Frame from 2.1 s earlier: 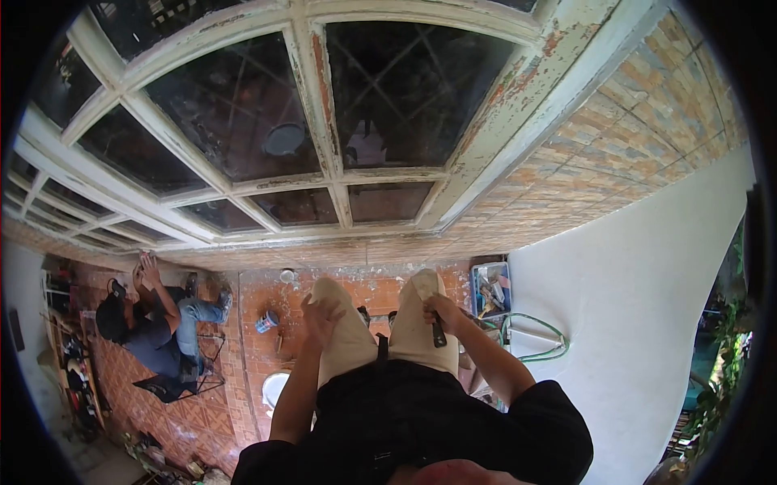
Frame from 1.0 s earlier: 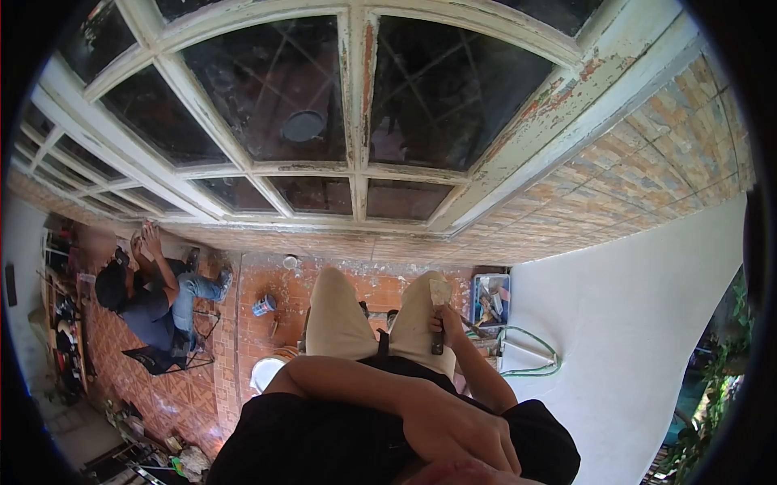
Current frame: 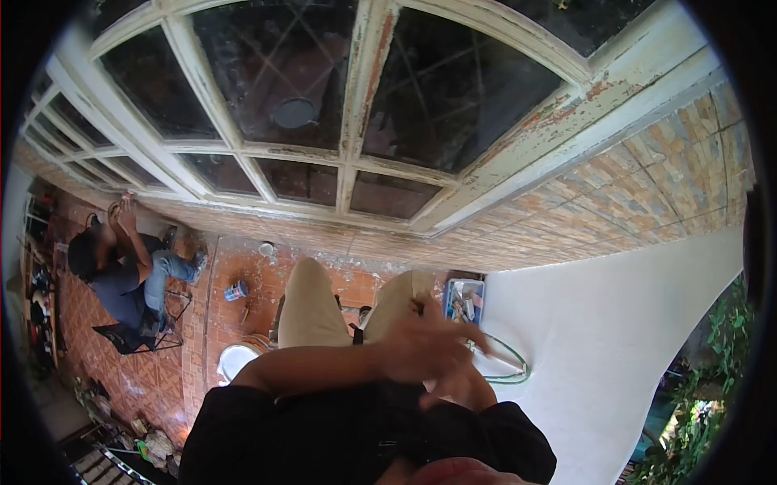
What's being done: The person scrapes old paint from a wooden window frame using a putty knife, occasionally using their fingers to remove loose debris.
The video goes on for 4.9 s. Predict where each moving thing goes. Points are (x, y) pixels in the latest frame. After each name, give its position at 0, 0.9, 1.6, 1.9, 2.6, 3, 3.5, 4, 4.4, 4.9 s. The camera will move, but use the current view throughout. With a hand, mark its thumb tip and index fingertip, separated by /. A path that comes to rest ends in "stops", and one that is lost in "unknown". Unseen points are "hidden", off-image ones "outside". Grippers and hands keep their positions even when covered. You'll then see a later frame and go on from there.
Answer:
putty knife with dark handle: (421, 308) (439, 202) (476, 216) (434, 201) (433, 198) (465, 206) (467, 205) (420, 192) (404, 185) (468, 207)
left hand: (443, 326)/(479, 360) (300, 281)/(323, 278) (298, 284)/(319, 279) (301, 283)/(322, 278) stops
right hand: (418, 296)/(417, 296) (438, 206)/(446, 196) (473, 215)/(478, 208) (436, 204)/(442, 194) (433, 202)/(436, 191) (465, 209)/(471, 199) (469, 209)/(470, 203) (419, 194)/(423, 195) (401, 185)/(405, 185) (468, 207)/(467, 192)

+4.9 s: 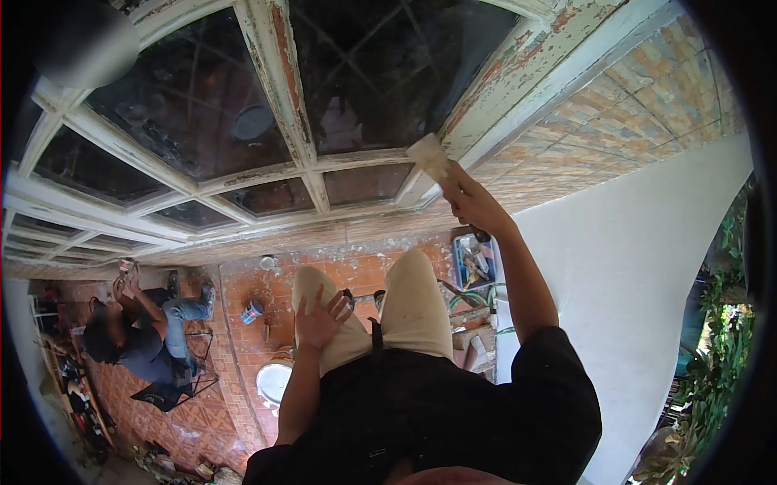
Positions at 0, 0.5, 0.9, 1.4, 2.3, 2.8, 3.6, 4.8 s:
putty knife with dark handle: (447, 179) (440, 206) (456, 207) (451, 186) (446, 195) (453, 196) (456, 197) (418, 203)
right hand: (446, 181)/(442, 163) (433, 202)/(442, 194) (455, 194)/(450, 189) (448, 160)/(450, 166) (442, 183)/(448, 166) (447, 186)/(454, 176) (449, 178)/(450, 169) (434, 172)/(419, 173)

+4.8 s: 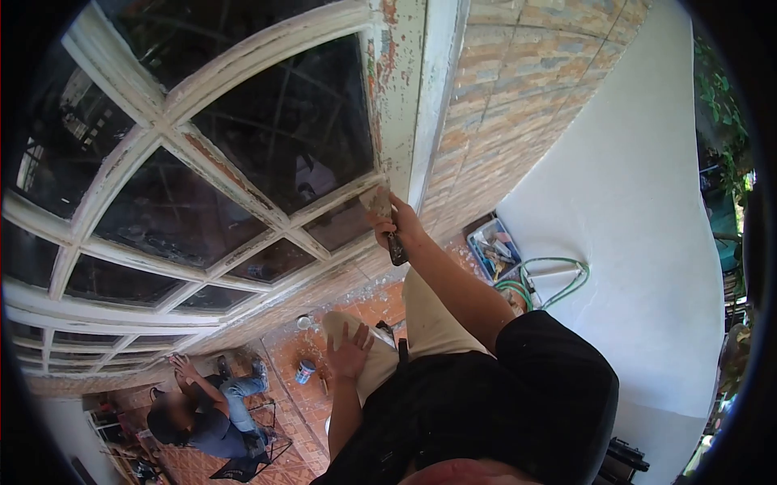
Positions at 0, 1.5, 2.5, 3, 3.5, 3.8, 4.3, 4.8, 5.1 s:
putty knife with dark handle: (385, 222) (369, 231) (398, 227) (395, 222) (373, 231) (388, 218) (349, 246) (342, 244) (355, 225)
right hand: (389, 189)/(374, 196) (360, 205)/(366, 194) (379, 220)/(396, 207) (379, 214)/(395, 199) (357, 216)/(362, 199) (374, 202)/(386, 187) (329, 224)/(332, 219) (319, 229)/(319, 224) (329, 217)/(340, 223)

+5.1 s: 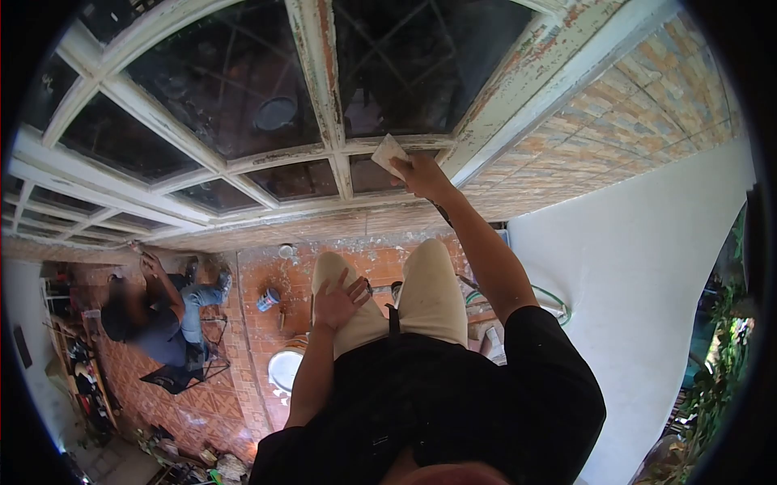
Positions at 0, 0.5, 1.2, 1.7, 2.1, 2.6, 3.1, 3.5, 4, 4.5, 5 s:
putty knife with dark handle: (410, 177) (401, 175) (404, 226) (395, 281) (375, 251) (406, 190) (414, 179) (412, 174) (424, 179) (428, 175) (421, 170)
left hand: (328, 277)/(348, 267) (329, 276)/(350, 267) (334, 274)/(349, 266) (379, 246)/(391, 247) (351, 215)/(356, 210) (419, 175)/(376, 151) (417, 169)/(386, 148) (418, 162)/(382, 145) (428, 172)/(393, 150) (437, 169)/(399, 145) (426, 163)/(383, 146)
right hand: (390, 158)/(394, 169) (383, 158)/(388, 165) (391, 212)/(395, 199) (385, 279)/(383, 272) (387, 271)/(376, 249) (421, 202)/(412, 185) (431, 190)/(419, 179) (427, 187)/(419, 176) (437, 192)/(428, 184) (442, 185)/(434, 177) (439, 181)/(430, 172)

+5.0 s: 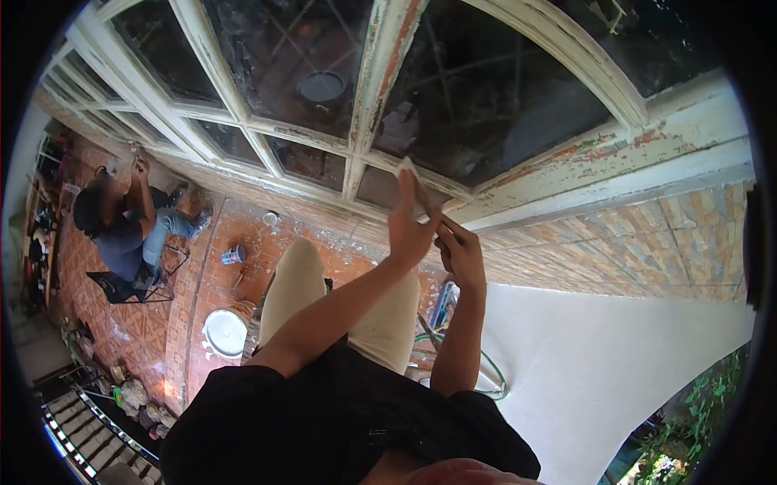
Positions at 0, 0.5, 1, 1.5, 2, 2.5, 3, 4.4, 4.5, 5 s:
putty knife with dark handle: (429, 211) (427, 213) (433, 218) (410, 221) (390, 215) (371, 214) (371, 221) (372, 209) stops
left hand: (437, 206)/(404, 171) (433, 207)/(404, 169) (438, 211)/(419, 171) (418, 210)/(406, 173) (400, 204)/(395, 167) (380, 209)/(388, 171) (389, 221)/(403, 188) (387, 208)/(373, 159) stops
right hand: (440, 229)/(436, 216) (434, 228)/(430, 216) (443, 234)/(436, 220) (425, 235)/(416, 232) (404, 232)/(395, 232) (380, 230)/(371, 223) (378, 238)/(369, 234) (380, 222)/(368, 215) stops

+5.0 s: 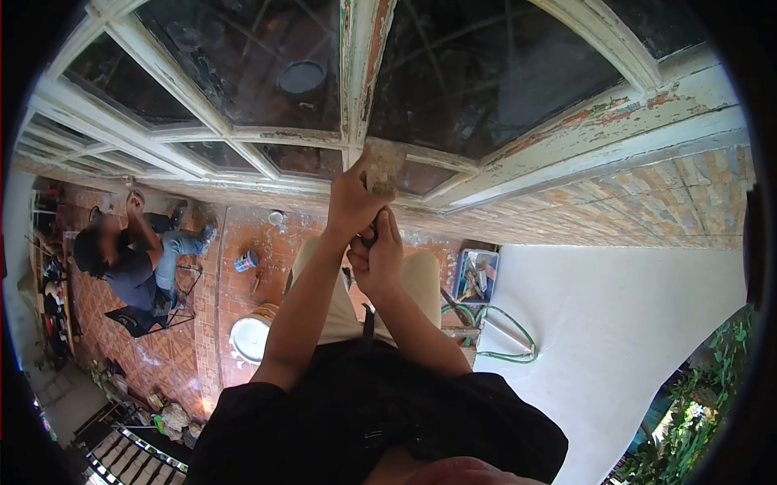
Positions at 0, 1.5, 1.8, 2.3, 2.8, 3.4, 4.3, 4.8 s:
putty knife with dark handle: (378, 199) (368, 199) (366, 188) (363, 189) (369, 160) (370, 169) (365, 202) (351, 191)
left hand: (392, 194)/(366, 145) (370, 181)/(364, 173) (365, 173)/(374, 176) (363, 175)/(370, 182) (374, 144)/(381, 152) (375, 152)/(382, 161) (356, 177)/(366, 190) (356, 157)/(356, 171)
right hand: (387, 210)/(373, 209) (384, 219)/(367, 210) (377, 199)/(367, 221) (368, 203)/(363, 227) (374, 176)/(364, 205) (378, 180)/(361, 202) (377, 244)/(378, 226) (366, 232)/(365, 202)

